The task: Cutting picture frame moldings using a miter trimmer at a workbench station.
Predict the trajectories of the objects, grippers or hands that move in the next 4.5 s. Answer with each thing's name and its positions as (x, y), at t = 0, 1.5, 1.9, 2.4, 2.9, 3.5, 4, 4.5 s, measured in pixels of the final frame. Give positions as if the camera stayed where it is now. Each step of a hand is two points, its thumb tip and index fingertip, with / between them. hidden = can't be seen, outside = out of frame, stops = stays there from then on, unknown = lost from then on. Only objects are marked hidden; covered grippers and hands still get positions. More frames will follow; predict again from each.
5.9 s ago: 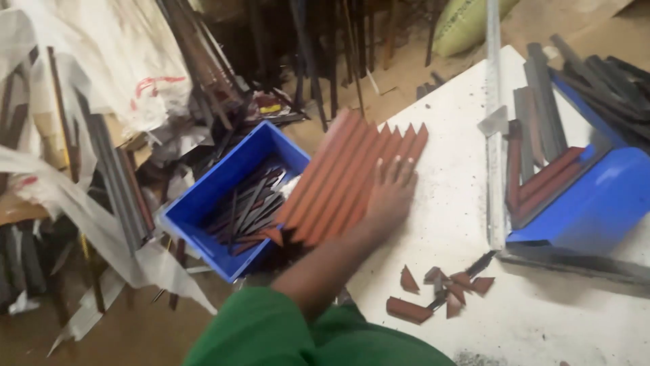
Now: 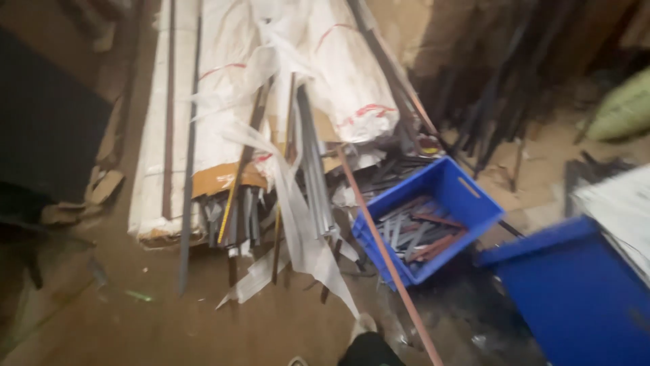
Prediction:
red-brown molding stock strip: hidden outside hidden outside (376, 292) (503, 297) (506, 238) (551, 211)

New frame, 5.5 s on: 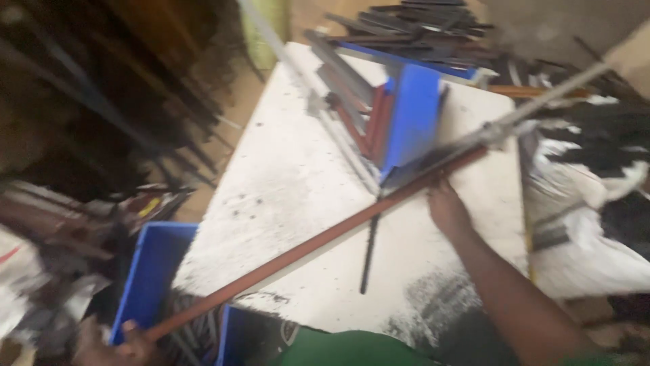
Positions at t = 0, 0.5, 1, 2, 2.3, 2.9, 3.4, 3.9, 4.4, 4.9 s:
red-brown molding stock strip: (289, 257) (337, 231) (339, 231) (318, 237) (283, 263) (330, 254) (332, 229) (318, 233) (272, 259) (332, 259)
short red-brown mitered molding piece: hidden hidden hidden hidden (453, 208) (476, 224) stops
short red-brown mitered molding piece: hidden hidden hidden hidden hidden hidden hidden hidden (435, 189) (457, 232)
left hand: (140, 319)/(107, 322) (285, 288)/(288, 257) (286, 294)/(286, 260) (282, 265)/(297, 247) (285, 272)/(299, 256) (337, 269)/(347, 256) (274, 287)/(279, 259) (271, 262)/(289, 247) (272, 264)/(292, 249) (351, 259)/(364, 251)
right hand: (431, 193)/(434, 180) (429, 196)/(438, 179) (426, 195)/(436, 176) (409, 193)/(438, 168) (425, 228)/(437, 208) (391, 235)/(406, 212) (419, 190)/(438, 173) (413, 187)/(443, 164) (416, 205)/(429, 181) (380, 252)/(391, 226)

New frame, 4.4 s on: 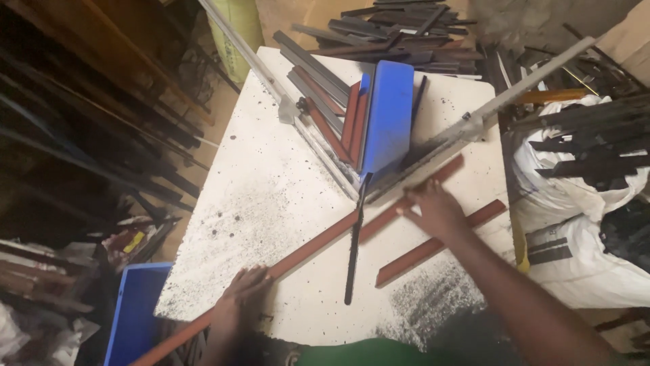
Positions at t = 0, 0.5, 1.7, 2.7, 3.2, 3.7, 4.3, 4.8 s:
red-brown molding stock strip: (249, 287) (314, 278) (293, 256) (321, 262) (319, 240) (294, 256) (260, 286) (320, 257)
short red-brown mitered molding piece: (411, 199) (448, 247) stops
short red-brown mitered molding piece: hidden hidden hidden hidden hidden hidden (428, 221) (448, 230)
left hand: (248, 293)/(270, 273) (334, 276)/(347, 267) (266, 283)/(279, 264) (346, 267)/(355, 258) (264, 306)/(273, 271) (263, 281)/(280, 266) (269, 286)/(284, 274) (334, 276)/(343, 265)
right hand: (398, 213)/(409, 186) (364, 266)/(374, 237) (394, 195)/(416, 176) (369, 242)/(385, 215) (392, 201)/(412, 177) (393, 197)/(411, 187) (398, 242)/(407, 217) (375, 236)/(388, 208)

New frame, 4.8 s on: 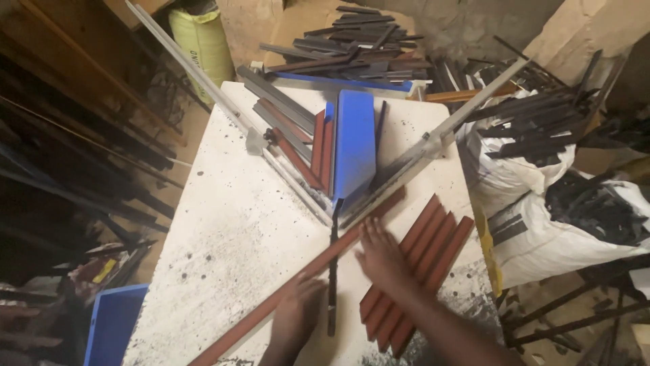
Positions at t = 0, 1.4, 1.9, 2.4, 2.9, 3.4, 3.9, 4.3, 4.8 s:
red-brown molding stock strip: (300, 280) (238, 317) (306, 283) (307, 259) (288, 267) (248, 308) (321, 272) (319, 248) (314, 251)
short red-brown mitered molding piece: hidden (393, 231) (416, 252) stops
short red-brown mitered molding piece: hidden hidden hidden hidden hidden (396, 226) (409, 249) stops
left hand: (315, 299)/(323, 286) (249, 329)/(264, 296) (320, 277)/(326, 259) (260, 335)/(262, 296) (261, 303)/(270, 283) (263, 308)/(275, 293) (335, 262)/(337, 251) (261, 312)/(265, 288) (262, 298)/(276, 282)
right hand: (354, 252)/(365, 223) (380, 245)/(387, 218) (357, 259)/(371, 230) (381, 213)/(399, 190) (374, 206)/(403, 177) (383, 236)/(389, 215) (362, 246)/(377, 222) (386, 205)/(390, 200) (375, 210)/(401, 187)

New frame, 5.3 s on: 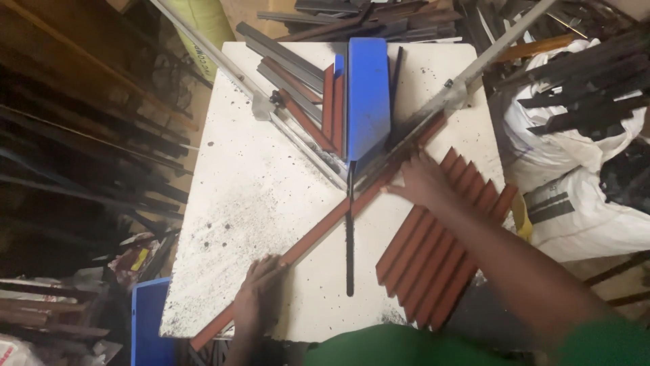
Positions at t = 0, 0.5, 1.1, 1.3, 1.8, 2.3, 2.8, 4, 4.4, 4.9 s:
red-brown molding stock strip: (271, 274) (342, 233) (380, 173) (385, 170) (386, 176) (406, 209) (391, 209) (322, 168) (310, 157) (295, 168)
short red-brown mitered molding piece: (399, 164) (408, 215) (408, 215) (408, 215) (408, 215) (408, 215) (408, 215) (408, 215) (408, 215) (413, 219)
left hand: (273, 281)/(285, 263) (326, 227)/(329, 217) (250, 264)/(247, 253) (251, 262)/(246, 253) (248, 260)/(245, 251) (266, 269)/(267, 256) (329, 270)/(335, 253) (331, 190)/(307, 152) (329, 183)/(303, 143) (324, 177)/(296, 150)
right hand: (384, 193)/(403, 172) (364, 243)/(377, 214) (376, 192)/(399, 167) (378, 188)/(396, 171) (378, 188)/(399, 172) (394, 223)/(396, 201) (430, 185)/(425, 178) unknown

